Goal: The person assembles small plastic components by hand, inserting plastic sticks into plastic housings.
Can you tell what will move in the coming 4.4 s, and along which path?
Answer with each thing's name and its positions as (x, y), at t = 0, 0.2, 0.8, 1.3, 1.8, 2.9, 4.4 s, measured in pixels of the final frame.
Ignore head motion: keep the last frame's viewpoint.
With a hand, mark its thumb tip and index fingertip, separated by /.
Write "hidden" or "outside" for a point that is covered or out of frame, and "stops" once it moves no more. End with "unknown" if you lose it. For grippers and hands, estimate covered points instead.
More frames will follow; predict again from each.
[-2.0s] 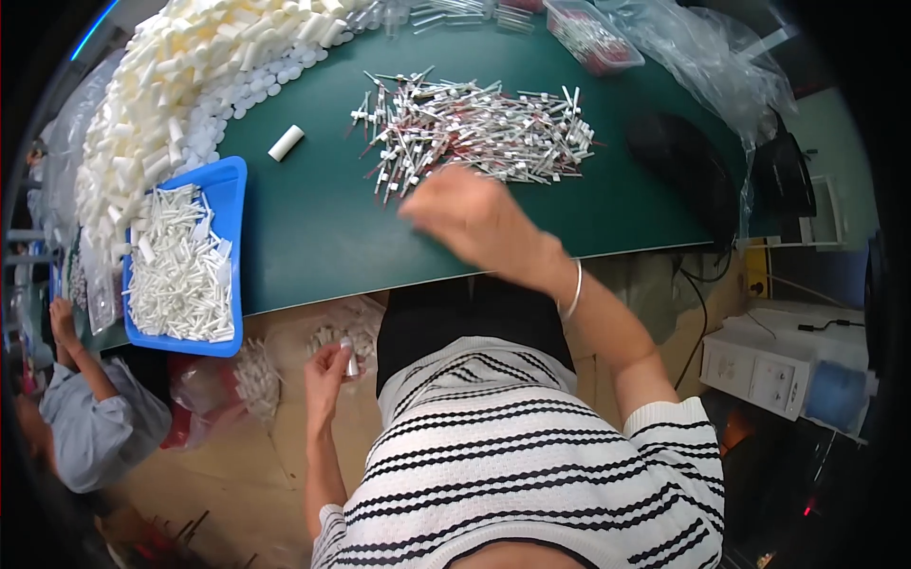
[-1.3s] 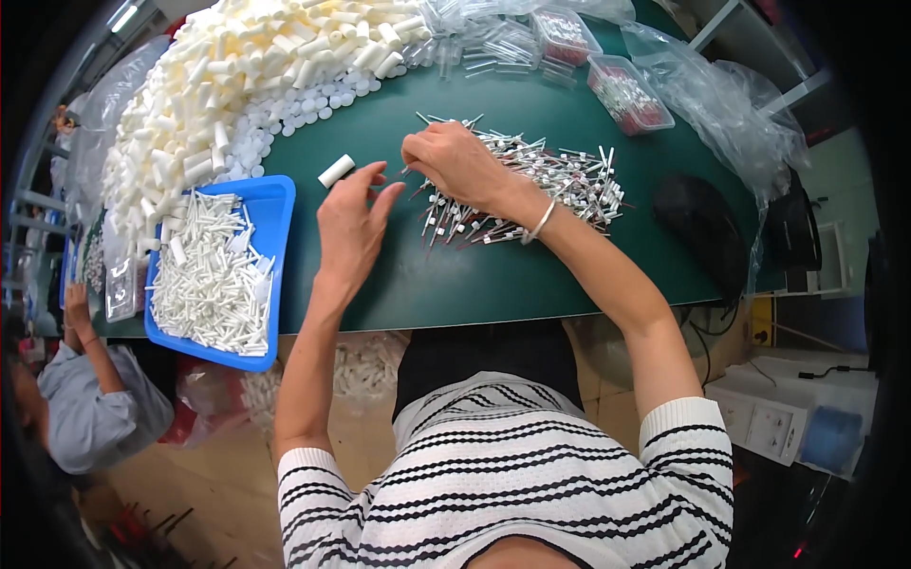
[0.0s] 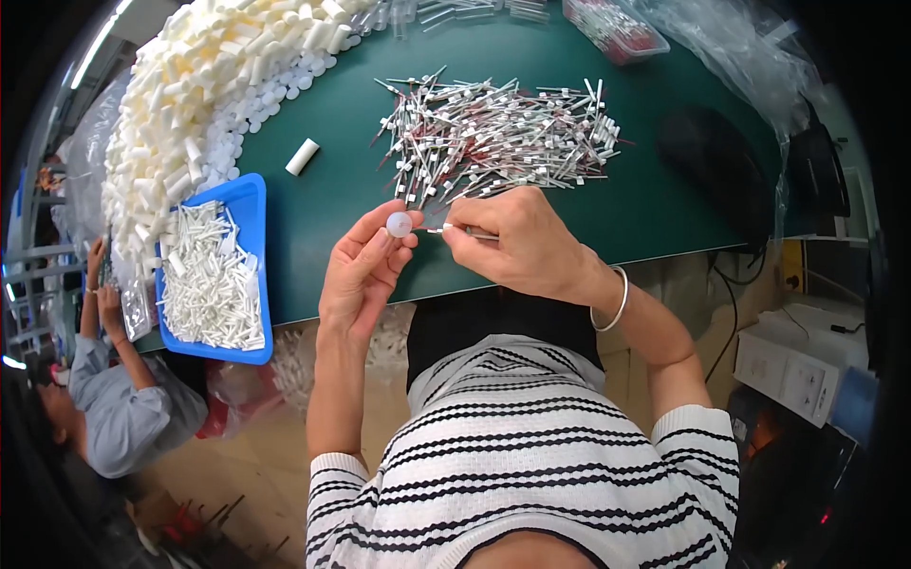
white cylindrical housing: (302, 156) (302, 156) (302, 156) (302, 156) (302, 156) (302, 156) (454, 224)
thin stick with red wires: (447, 230) (453, 239) (429, 254) (425, 269) (426, 212) (435, 200) hidden
round translucent cap: (399, 225) (406, 231) (420, 254) (424, 267) (436, 200) (447, 194) hidden
small white plastic sleeve: hidden hidden hidden hidden (339, 231) (411, 209) hidden
left hand: (386, 231)/(399, 203) (394, 238)/(404, 211) (416, 265)/(413, 238) (234, 234)/(232, 232) (335, 244)/(331, 238) (310, 172)/(296, 153) (436, 226)/(439, 213)
right hand: (456, 233)/(475, 238) (462, 244)/(478, 249) (433, 259)/(430, 247) (436, 276)/(412, 267) (451, 204)/(417, 178) (451, 206)/(438, 184) (466, 232)/(462, 205)

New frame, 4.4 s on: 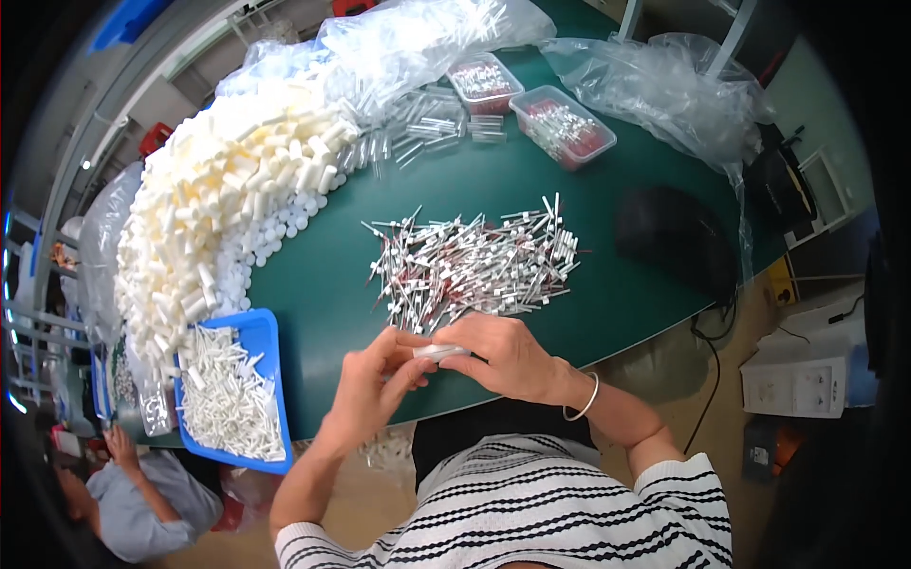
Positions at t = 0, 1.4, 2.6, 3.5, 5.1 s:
white cylindrical housing: (438, 353) (531, 83) (479, 26) (533, 103) (420, 398)
large clear bag of tubes: (420, 46) (437, 29) (443, 67) (453, 85) (446, 129)
left hand: (422, 360)/(424, 348) (403, 75)/(412, 77) (425, 62)/(418, 45) (381, 160)/(373, 144) (350, 389)/(311, 365)
right hand: (448, 363)/(441, 341) (528, 87)/(533, 85) (476, 30)/(486, 24) (539, 109)/(542, 103) (438, 402)/(424, 387)

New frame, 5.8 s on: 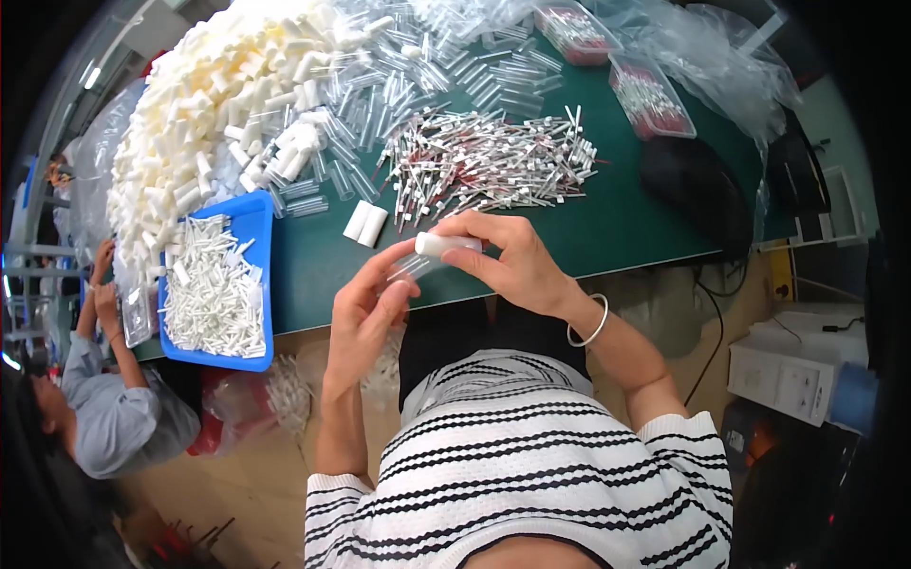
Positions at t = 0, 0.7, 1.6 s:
white cylindrical housing: (437, 246) (454, 280) (486, 329)
clear plastic tube: (410, 267) (428, 288) (479, 347)
left hand: (408, 286)/(410, 247) (434, 297)/(440, 280) (487, 333)/(493, 330)
right hand: (451, 258)/(441, 236) (467, 293)/(462, 272) (526, 307)/(523, 300)

